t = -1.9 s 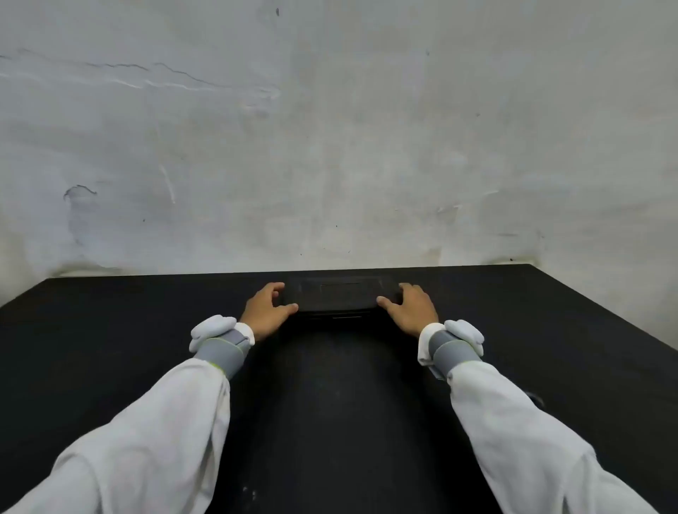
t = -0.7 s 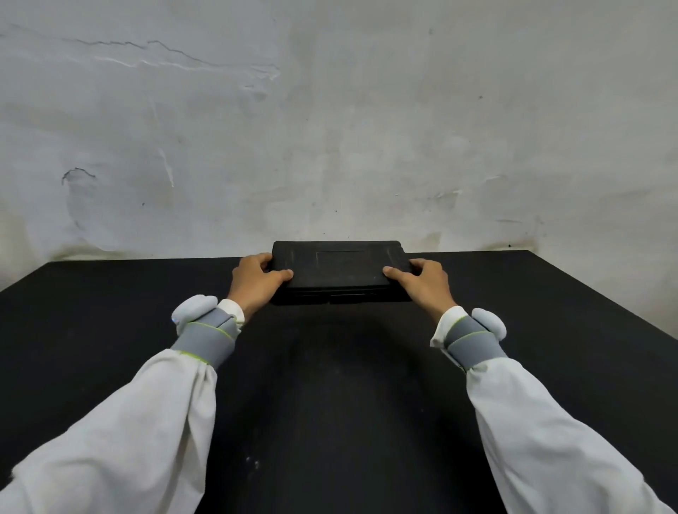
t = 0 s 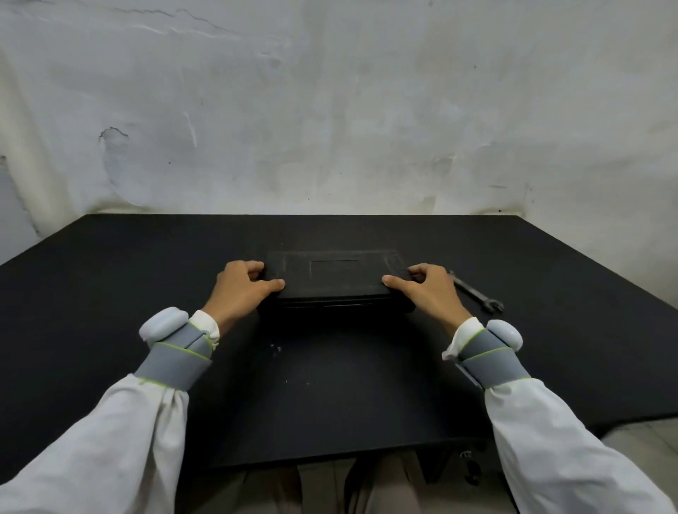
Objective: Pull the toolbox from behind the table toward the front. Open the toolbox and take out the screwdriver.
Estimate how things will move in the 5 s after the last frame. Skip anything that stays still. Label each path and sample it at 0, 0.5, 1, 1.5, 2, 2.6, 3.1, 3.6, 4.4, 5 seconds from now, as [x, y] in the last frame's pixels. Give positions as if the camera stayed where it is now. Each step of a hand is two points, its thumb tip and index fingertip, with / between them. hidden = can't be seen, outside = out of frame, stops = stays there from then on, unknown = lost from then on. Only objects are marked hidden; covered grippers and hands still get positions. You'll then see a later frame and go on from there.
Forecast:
black plastic toolbox: [335, 281] [334, 297] [337, 297] [340, 297] [342, 294] [343, 295] [343, 296] [341, 293] [334, 277] [334, 277]
left hand: [284, 282]/[262, 263] [283, 298]/[261, 279] [301, 308]/[274, 276] [336, 320]/[337, 259] [320, 332]/[346, 310] [343, 313]/[347, 310] [345, 320]/[347, 313] [340, 254]/[340, 247] [334, 199]/[336, 199] [333, 199]/[335, 201]
right hand: [381, 276]/[401, 274] [381, 294]/[402, 288] [374, 317]/[405, 281] [379, 301]/[406, 280] [381, 300]/[407, 280] [381, 298]/[393, 288] [383, 306]/[398, 291] [393, 294]/[408, 279] [338, 290]/[339, 272] [337, 293]/[335, 285]

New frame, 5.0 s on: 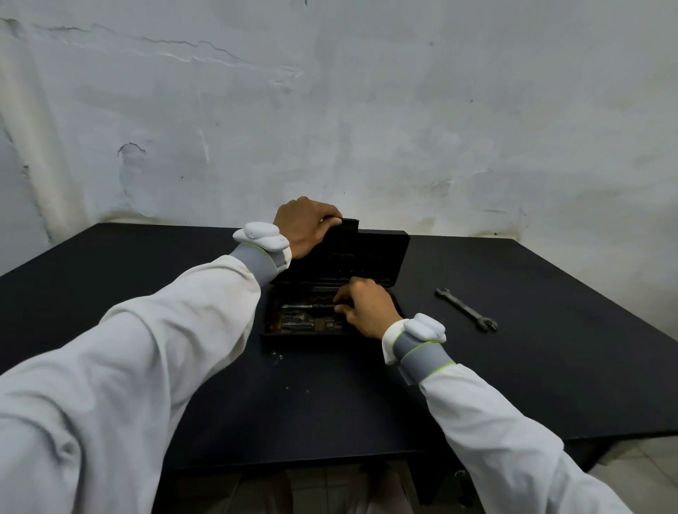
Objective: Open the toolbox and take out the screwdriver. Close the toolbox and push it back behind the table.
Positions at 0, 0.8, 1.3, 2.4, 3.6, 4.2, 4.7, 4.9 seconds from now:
black plastic toolbox: [335, 289] [334, 289] [336, 290] [339, 316] [339, 313] stops
black-handled screwdriver: [326, 307] [335, 317] [332, 371] [332, 380] stops
left hand: [338, 215]/[339, 218] [339, 217]/[339, 220] [339, 219]/[339, 222] [341, 294]/[341, 290] [342, 340]/[351, 307] [341, 336]/[349, 308] [302, 297]/[275, 280] [296, 301]/[270, 302]
right hand: [338, 304]/[336, 298] [351, 316]/[348, 307] [349, 365]/[343, 353] [369, 313]/[369, 305] [381, 292]/[396, 287] [379, 299]/[398, 291] [379, 299]/[402, 296] [379, 299]/[401, 299]

